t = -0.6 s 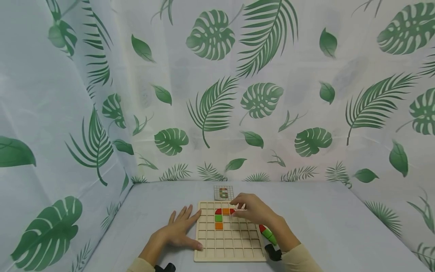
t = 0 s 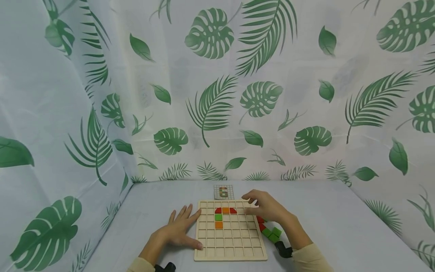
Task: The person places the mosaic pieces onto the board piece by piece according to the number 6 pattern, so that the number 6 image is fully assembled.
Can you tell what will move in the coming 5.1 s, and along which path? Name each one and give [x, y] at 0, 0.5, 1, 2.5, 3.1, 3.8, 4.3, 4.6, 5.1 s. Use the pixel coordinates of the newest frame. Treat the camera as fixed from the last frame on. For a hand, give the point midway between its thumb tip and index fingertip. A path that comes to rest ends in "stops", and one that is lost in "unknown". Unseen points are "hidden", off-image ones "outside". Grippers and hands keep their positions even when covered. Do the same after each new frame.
green square tile: [277, 232] [277, 232] [276, 232] [276, 222] [274, 220] [260, 208] [251, 207] [245, 209] [237, 213]
right hand: [250, 204] [264, 204] [277, 221] [282, 223] [280, 220] [265, 208] [257, 208] [252, 209] [242, 212]

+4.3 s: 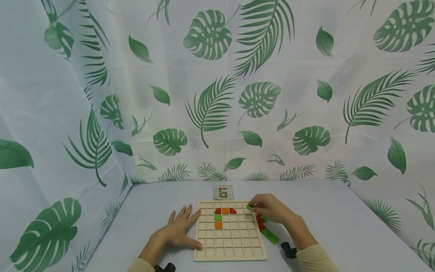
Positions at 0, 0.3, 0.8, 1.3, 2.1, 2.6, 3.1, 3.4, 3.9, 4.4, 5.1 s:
green square tile: [250, 207] [245, 209] [236, 213] [232, 217] [227, 224] stops
right hand: [257, 208] [252, 209] [242, 212] [237, 217] [233, 225] [232, 226] [233, 223] [238, 215] [254, 207] [262, 207] [265, 212]

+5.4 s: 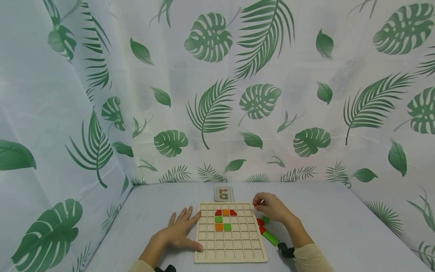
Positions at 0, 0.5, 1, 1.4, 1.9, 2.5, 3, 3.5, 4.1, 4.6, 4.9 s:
red quarter-circle tile: [257, 204] [249, 203] [242, 213] [239, 217] [237, 223] [235, 226] stops
right hand: [262, 207] [254, 203] [247, 211] [243, 215] [241, 221] [239, 224] [240, 226] [240, 227] [240, 227] [245, 218] [248, 216]

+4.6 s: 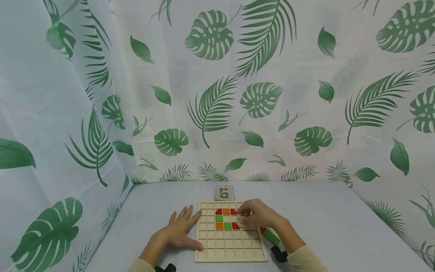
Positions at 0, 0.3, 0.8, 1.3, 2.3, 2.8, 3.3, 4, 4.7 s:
green square tile: hidden hidden hidden [266, 219] [266, 219] [266, 219] [266, 218] [268, 219] [257, 209]
right hand: [245, 217] [249, 215] [256, 211] [265, 209] [269, 214] [270, 215] [272, 219] [275, 220] [263, 209]

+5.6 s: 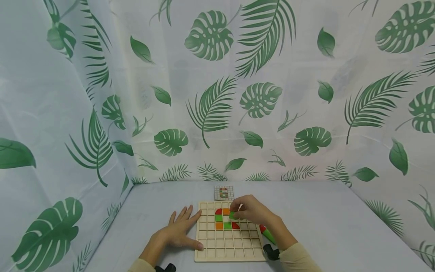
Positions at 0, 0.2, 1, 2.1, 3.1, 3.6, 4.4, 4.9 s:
green square tile: [232, 216] [228, 218] [220, 225] [219, 233] stops
right hand: [239, 214] [234, 215] [228, 223] [226, 233] [226, 234] [228, 224] [249, 212] [262, 216]

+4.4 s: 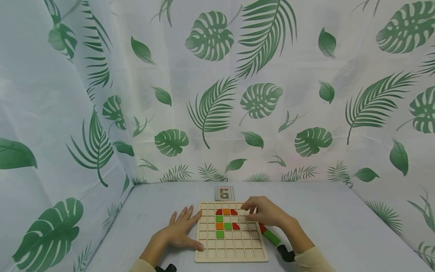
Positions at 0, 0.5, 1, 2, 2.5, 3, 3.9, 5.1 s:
green square tile: [268, 234] [268, 234] [268, 234] [270, 232] [271, 229] [269, 226] [251, 217] [238, 233]
right hand: [250, 213] [263, 216] [271, 224] [275, 230] [278, 229] [277, 225] [256, 214] [243, 230]

